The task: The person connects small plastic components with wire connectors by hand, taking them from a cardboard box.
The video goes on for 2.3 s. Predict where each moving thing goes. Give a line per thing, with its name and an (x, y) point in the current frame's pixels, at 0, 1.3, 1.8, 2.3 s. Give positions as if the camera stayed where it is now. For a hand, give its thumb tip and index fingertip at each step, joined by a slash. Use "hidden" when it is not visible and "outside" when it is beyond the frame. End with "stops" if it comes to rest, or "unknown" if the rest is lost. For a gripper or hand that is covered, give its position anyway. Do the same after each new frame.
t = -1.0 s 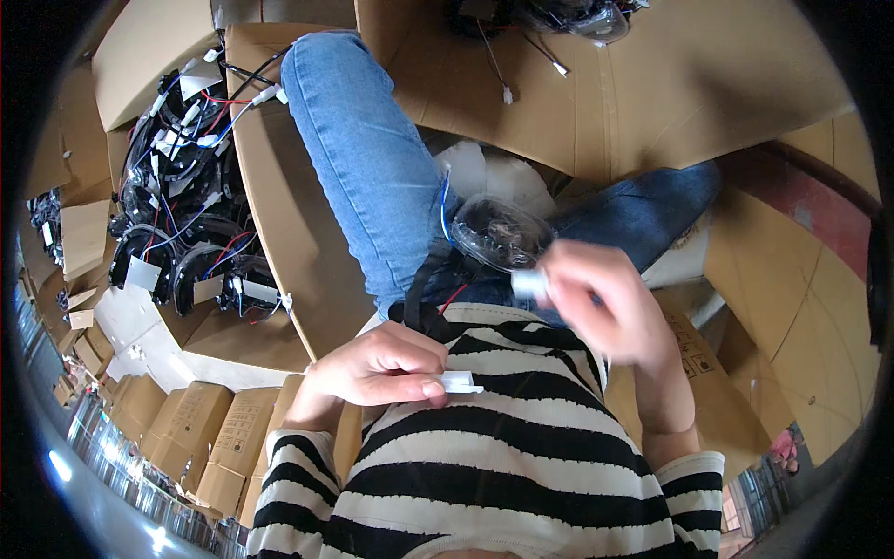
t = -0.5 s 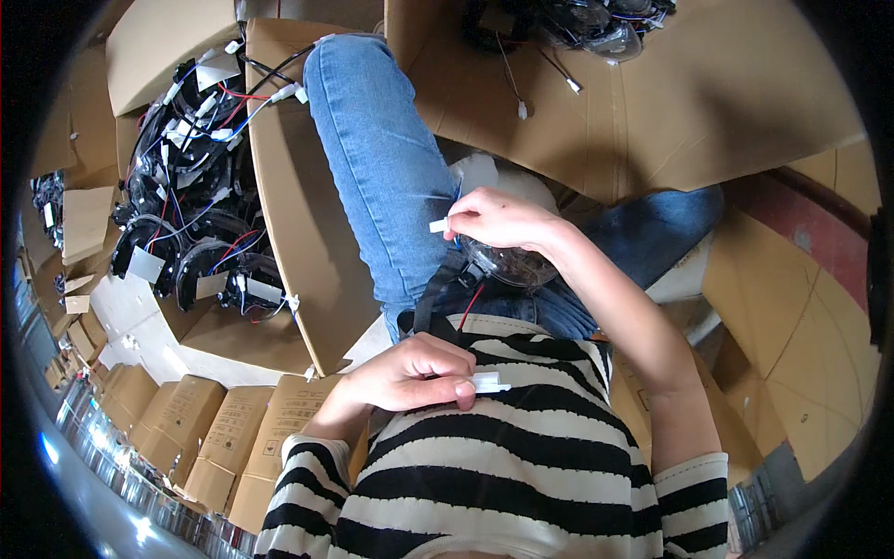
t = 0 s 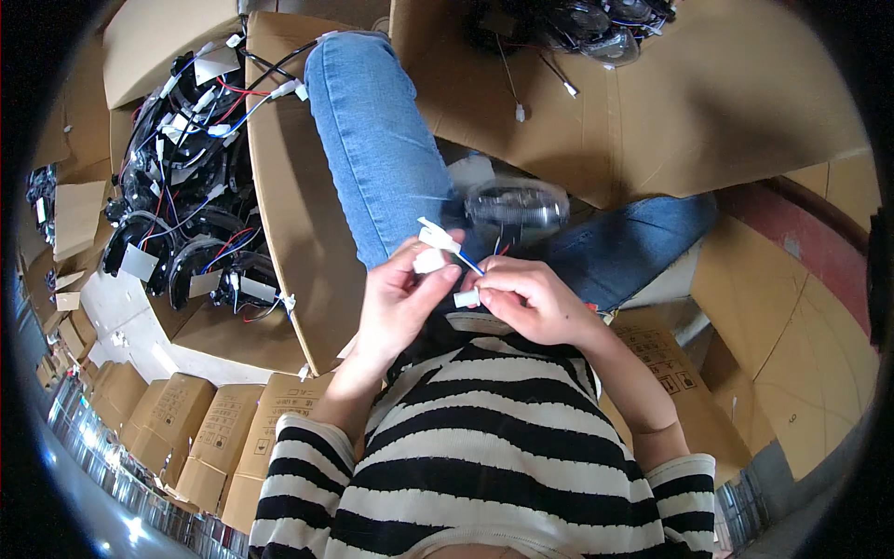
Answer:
black oval headlamp with wires: (515, 208) (530, 217) (289, 195) (159, 165)
white power test connector: (467, 298) (632, 323) (629, 335) (607, 317)
left hand: (451, 271)/(457, 252) (579, 314)/(609, 286) (81, 442)/(63, 413) (380, 141)/(396, 67)
right hand: (484, 299)/(483, 298) (640, 335)/(631, 336) (633, 343)/(625, 335) (618, 327)/(618, 322)

